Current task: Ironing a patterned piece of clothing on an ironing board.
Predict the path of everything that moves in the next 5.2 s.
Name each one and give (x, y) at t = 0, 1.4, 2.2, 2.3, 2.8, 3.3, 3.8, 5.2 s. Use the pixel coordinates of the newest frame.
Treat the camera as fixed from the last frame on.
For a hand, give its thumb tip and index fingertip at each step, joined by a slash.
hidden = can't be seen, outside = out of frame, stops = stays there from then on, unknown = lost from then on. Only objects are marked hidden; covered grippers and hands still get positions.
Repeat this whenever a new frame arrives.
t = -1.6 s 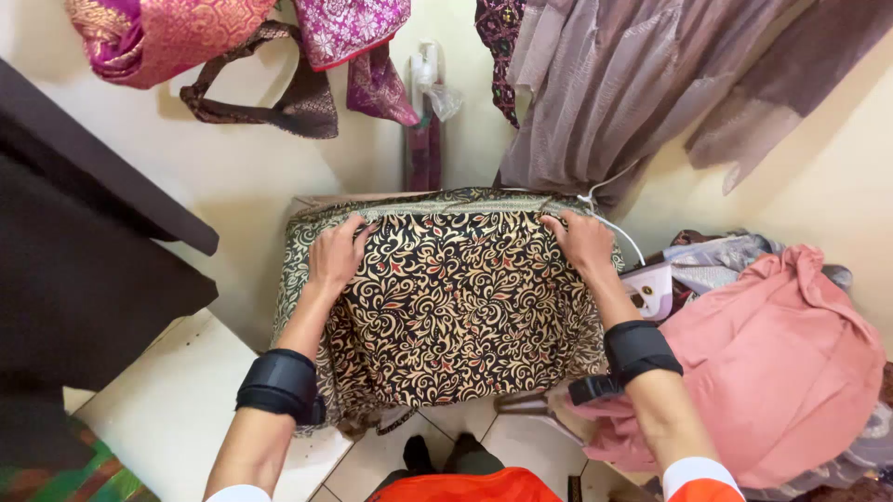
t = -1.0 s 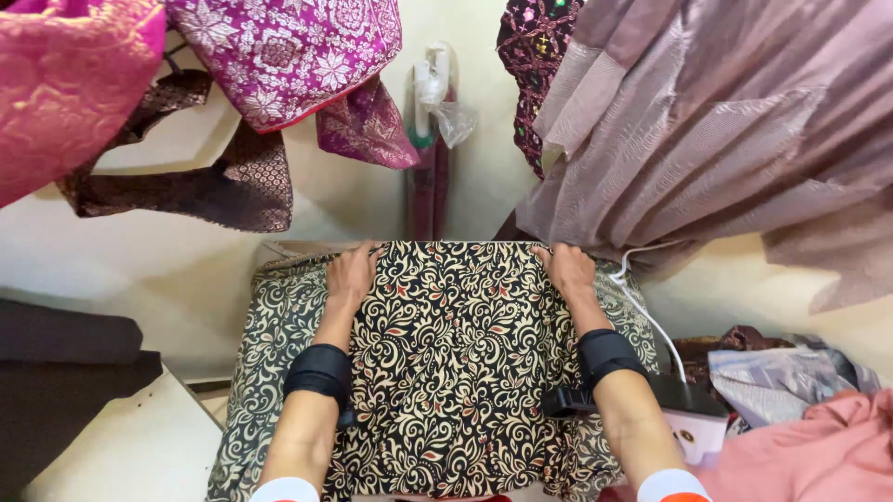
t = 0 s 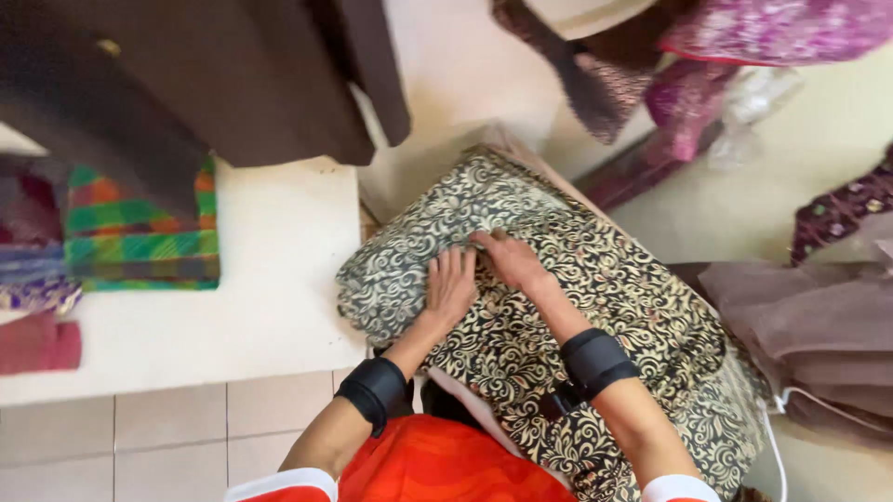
black and cream patterned garment: (565, 321) (533, 311) (528, 327) (531, 328) (517, 323) (514, 295) (529, 303) (539, 296)
left hand: (464, 272)/(468, 250) (407, 366)/(407, 338) (346, 353)/(342, 331) (334, 332)/(319, 319) (358, 239)/(362, 230) (320, 161)/(313, 159) (413, 176)/(398, 157) (399, 320)/(402, 308)
right hand: (484, 255)/(474, 235) (423, 347)/(412, 335) (404, 317)/(407, 304) (410, 301)/(412, 291) (470, 198)/(475, 191) (483, 177)/(491, 165) (532, 179)/(537, 159) (563, 182)/(565, 165)

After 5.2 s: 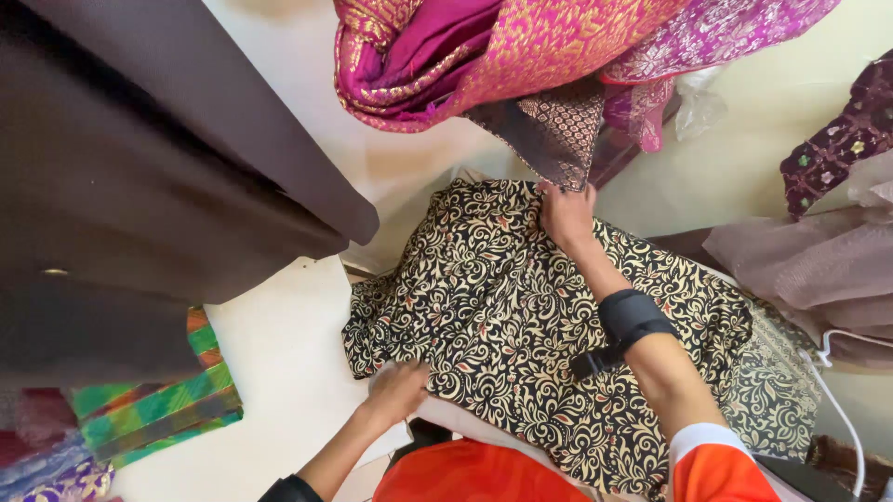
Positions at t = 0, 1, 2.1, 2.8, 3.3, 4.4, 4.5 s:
black and cream patterned garment: (558, 335) (545, 318) (556, 325) (573, 352) (598, 369) (629, 386) (634, 393)
left hand: (425, 399)/(424, 385) (300, 359)/(294, 340) (378, 292)/(361, 288) (368, 343)/(363, 337) (595, 478)/(598, 474) outside outside
right hand: (546, 208)/(543, 191) (449, 335)/(449, 332) (433, 374)/(433, 351) (477, 425)/(481, 406) outside outside outside

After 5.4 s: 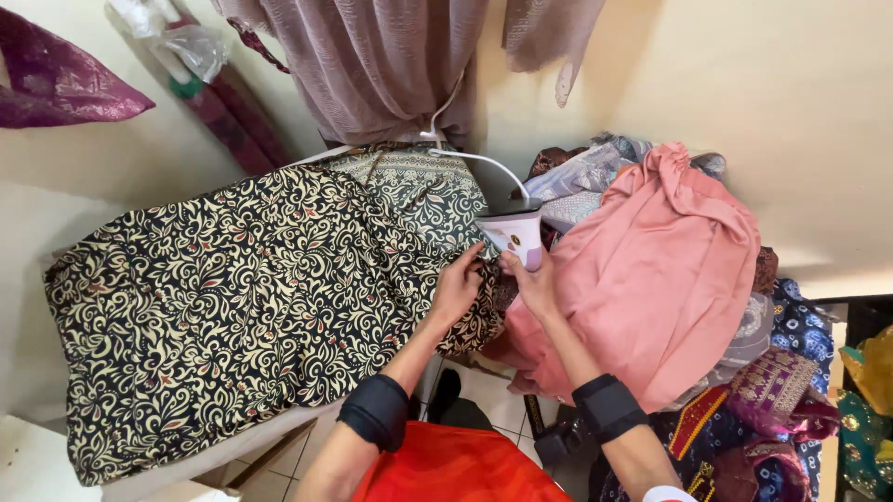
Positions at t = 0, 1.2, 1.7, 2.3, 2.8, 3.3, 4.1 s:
black and cream patterned garment: (272, 307) (254, 307) (254, 296) (267, 280) (262, 281) (258, 270) (256, 277)
white and lilac iron: (512, 240) (542, 138) (472, 127) (478, 104) (517, 86) (518, 84) (507, 84)
left hand: (472, 274)/(481, 244) (535, 226)/(542, 201) (370, 236)/(378, 216) (405, 196)/(409, 191) (410, 170)/(412, 152) (417, 160)/(419, 144) (451, 196)/(453, 180)
right hand: (509, 250)/(512, 244) (537, 157)/(538, 155) (468, 141)/(474, 139) (471, 118)/(479, 119) (507, 95)/(511, 96) (510, 94)/(513, 97) (498, 95)/(502, 93)

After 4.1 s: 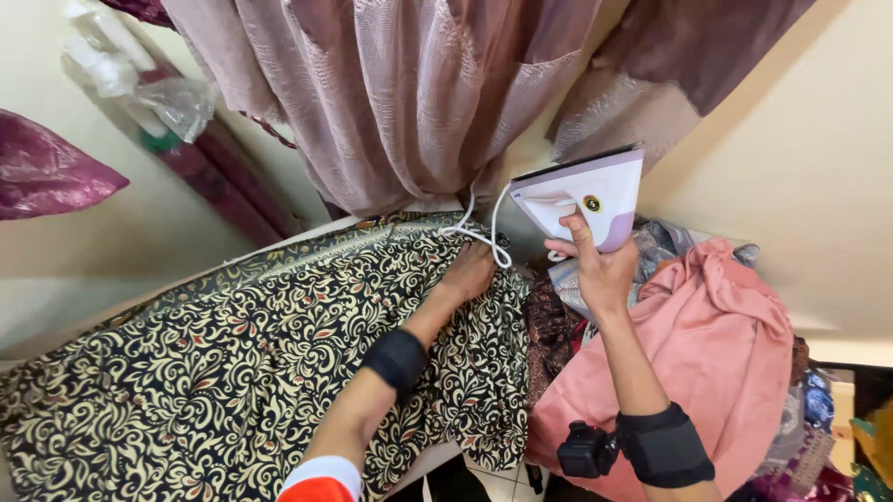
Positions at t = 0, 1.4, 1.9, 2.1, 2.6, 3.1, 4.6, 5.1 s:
black and cream patterned garment: (279, 370) (288, 372) (294, 371) (292, 382) (280, 389) (271, 396) (276, 424) (279, 408)
white and lilac iron: (583, 201) (550, 214) (552, 218) (521, 230) (474, 285) (469, 296) (469, 321) (476, 321)
left hand: (488, 271)/(490, 253) (523, 395)/(540, 370) (540, 396)/(561, 362) (481, 334)/(475, 314) (470, 431)/(468, 405) (526, 425)/(529, 412) (453, 471)/(453, 461) (549, 424)/(551, 413)
right hand: (577, 218)/(576, 207) (548, 236)/(552, 225) (553, 243)/(557, 232) (525, 258)/(540, 247) (468, 298)/(492, 280) (456, 316)/(483, 293) (463, 342)/(470, 316) (505, 340)/(484, 311)

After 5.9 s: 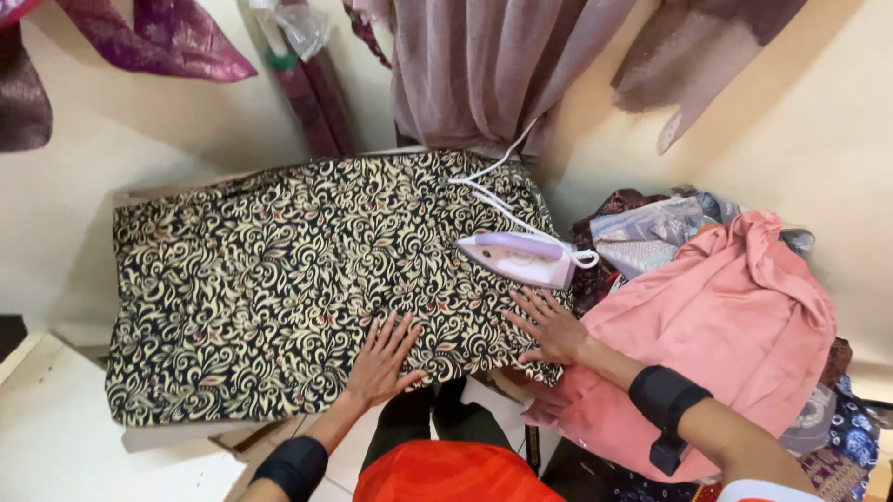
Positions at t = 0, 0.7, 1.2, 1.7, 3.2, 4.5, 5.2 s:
white and lilac iron: (519, 259) (519, 259) (507, 252) (450, 197) (430, 222) (442, 223) (413, 198)
left hand: (426, 373)/(416, 323) (399, 399)/(388, 384) (467, 331)/(463, 312) (390, 213)/(378, 178) (359, 212)/(369, 187) (360, 212)/(367, 182) (358, 245)/(319, 203)
right hand: (517, 365)/(503, 314) (526, 365)/(523, 349) (494, 247)/(506, 223) (420, 195)/(439, 183) (402, 207)/(425, 196) (564, 203)/(563, 193) (434, 193)/(428, 180)

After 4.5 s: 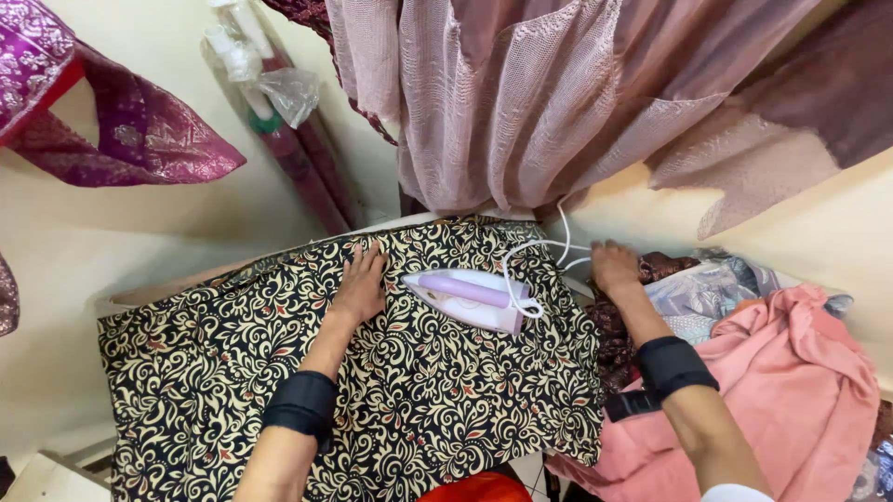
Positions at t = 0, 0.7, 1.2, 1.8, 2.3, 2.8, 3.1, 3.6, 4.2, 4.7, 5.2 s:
white and lilac iron: (469, 297) (435, 271) (456, 254) (486, 253) (426, 259) (389, 273) (373, 279) (333, 281) (339, 281) (292, 288) (212, 312)
left hand: (379, 292)/(384, 256) (381, 332)/(334, 287) (357, 362)/(306, 313) (355, 366)/(304, 313) (348, 370)/(299, 317) (317, 372)/(268, 338) (282, 374)/(243, 338) (241, 399)/(198, 325) (248, 394)/(202, 323) (251, 387)/(190, 343) (235, 408)/(175, 369)
right hand: (595, 262)/(592, 249) (463, 272)/(455, 259) (477, 251)/(465, 232) (475, 258)/(486, 233) (412, 265)/(429, 240) (364, 285)/(383, 251) (351, 290)/(368, 261) (303, 292)/(328, 261) (308, 289)/(329, 257) (261, 299)/(285, 270) (173, 322)/(199, 287)

